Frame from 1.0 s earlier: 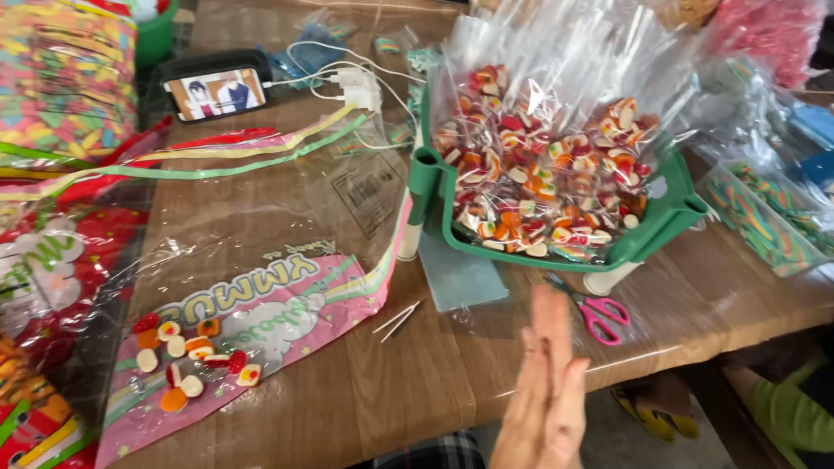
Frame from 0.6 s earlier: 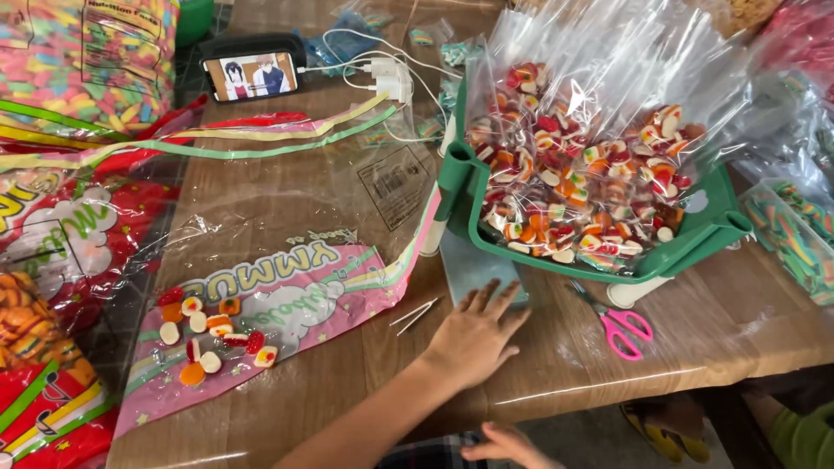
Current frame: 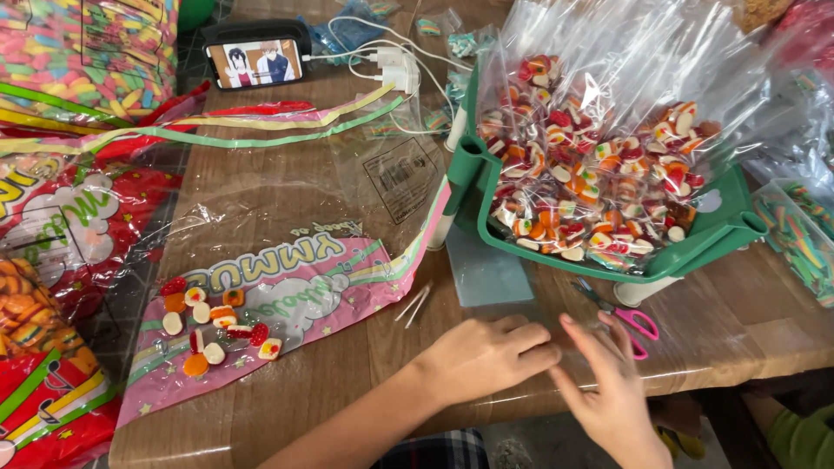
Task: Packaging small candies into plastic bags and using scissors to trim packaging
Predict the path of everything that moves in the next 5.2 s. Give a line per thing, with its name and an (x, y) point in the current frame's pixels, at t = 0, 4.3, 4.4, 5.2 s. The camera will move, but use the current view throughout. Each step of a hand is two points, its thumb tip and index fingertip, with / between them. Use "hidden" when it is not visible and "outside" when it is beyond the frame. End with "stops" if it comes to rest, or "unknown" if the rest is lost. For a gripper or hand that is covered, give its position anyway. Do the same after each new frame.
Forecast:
small clear plastic bag: (528, 354) hidden (148, 65) (268, 141)
bunch of orange and white gummy candies: (223, 313) (240, 316) (244, 310) (289, 97)
right hand: (551, 366)/(568, 320) (233, 312)/(196, 307) (252, 299)/(221, 305) (299, 119)/(279, 113)

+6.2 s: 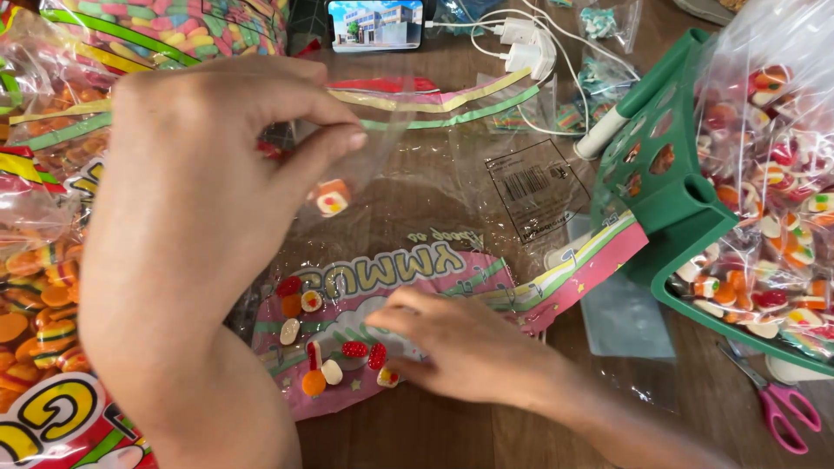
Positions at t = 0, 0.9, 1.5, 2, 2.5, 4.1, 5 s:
small clear plastic bag: (352, 159) (345, 163) (347, 164) (383, 174) (376, 177) (440, 190) (363, 393)
bunch of orange and white gummy candies: (331, 197) (323, 208) (324, 210) (340, 215) (339, 221) (415, 228) hidden
bunch of orange, red and white gummy candies: (319, 373) (310, 367) (308, 362) (456, 84) (369, 207) (444, 217) hidden
red and white gummy candy pair: (383, 367) (383, 367) (383, 367) (383, 367) (383, 367) (444, 202) hidden
left hand: (352, 138)/(348, 130) (343, 142)/(341, 162) (348, 146)/(342, 149) (392, 169)/(386, 160) (391, 153)/(381, 142) (436, 179)/(447, 171) (241, 404)/(324, 340)
right hand: (391, 364)/(368, 325) (312, 387)/(294, 390) (326, 373)/(310, 384) (428, 118)/(433, 71) (492, 153)/(470, 160) (536, 70)/(544, 67) (339, 443)/(304, 366)

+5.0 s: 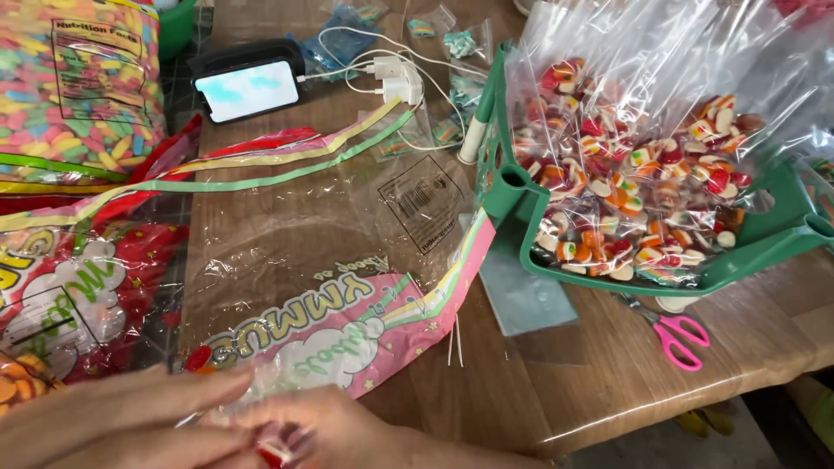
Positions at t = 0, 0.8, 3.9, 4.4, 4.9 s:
small clear plastic bag: (280, 430) (291, 444) (751, 137) (712, 129) (712, 129)
left hand: outside/(233, 391) outside/(231, 414) (181, 423)/(204, 356) unknown
right hand: outside/(212, 421) outside/(275, 458) (770, 150)/(791, 94) (674, 220)/(686, 219) (644, 241)/(651, 229)

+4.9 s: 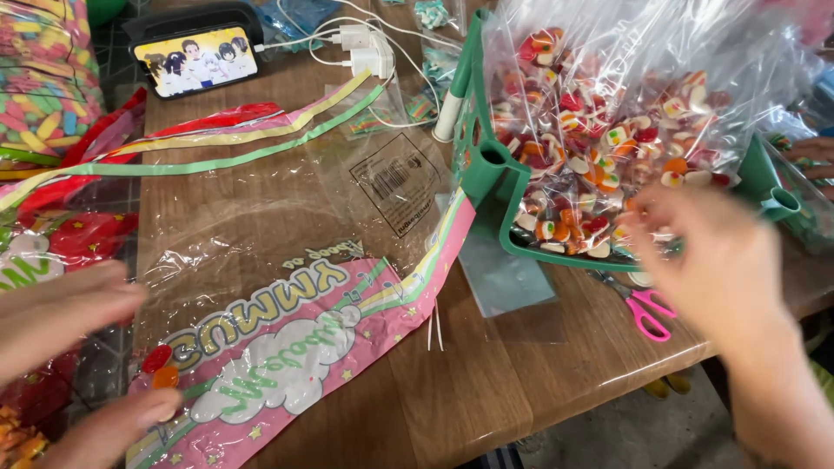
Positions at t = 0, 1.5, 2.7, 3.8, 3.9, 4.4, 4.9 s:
small clear plastic bag: hidden (503, 315) outside outside outside (297, 443) (337, 412)
trio of red, orange and white gummies: (164, 377) (164, 377) (164, 377) (232, 350) (257, 333) (279, 267) (337, 344)
right hand: (625, 222)/(631, 209) (524, 286)/(504, 270) outside (244, 364)/(222, 371) (262, 354)/(240, 351) (280, 287)/(264, 276) (335, 333)/(279, 320)

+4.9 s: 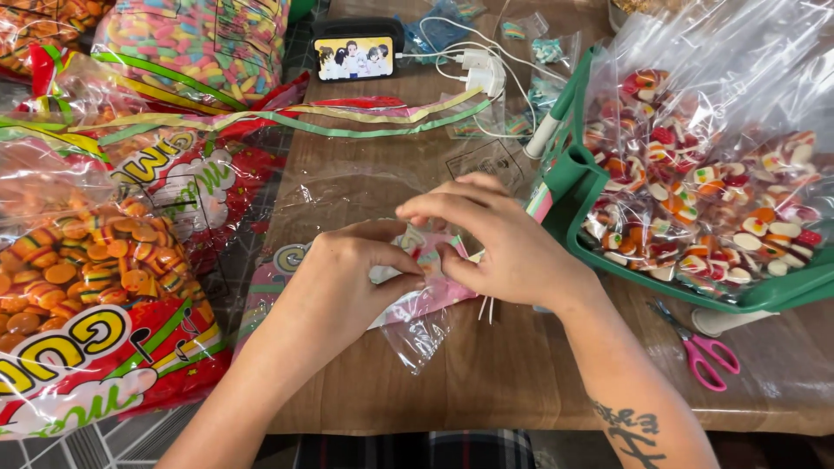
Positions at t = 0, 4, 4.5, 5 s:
small clear plastic bag: (420, 306) hidden hidden (700, 339)
trio of red, orange and white gummies: (430, 261) hidden hidden (674, 368)

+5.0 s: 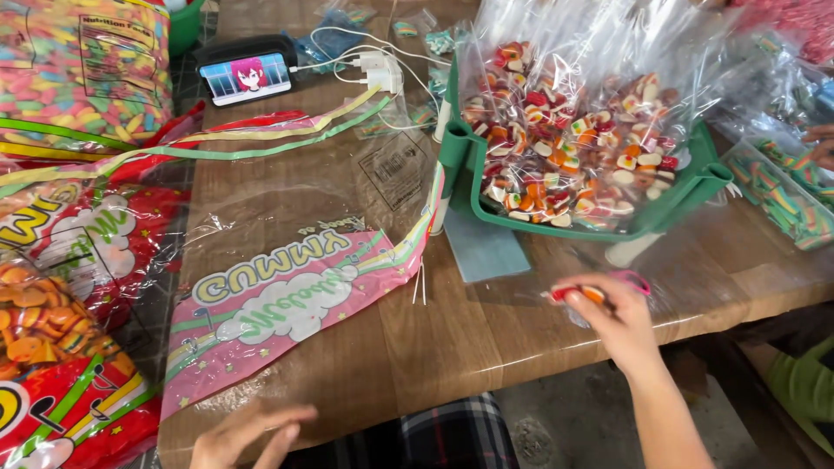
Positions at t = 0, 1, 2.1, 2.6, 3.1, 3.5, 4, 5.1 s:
small clear plastic bag: (593, 267) (562, 227) (526, 253) (524, 257) (564, 251) (504, 241) (394, 319) (367, 337)
trio of red, orange and white gummies: (577, 297) (544, 261) (503, 313) (504, 314) (512, 299) (476, 306) (395, 354) (363, 343)
left hand: (297, 433)/(314, 418) (300, 385)/(312, 376) unknown
right hand: (567, 295)/(558, 284) (533, 260)/(528, 250) (497, 298)/(497, 285) (497, 300)/(496, 290) (518, 289)/(514, 275) (479, 284)/(465, 284) (504, 206)/(496, 204) (553, 115)/(559, 87)

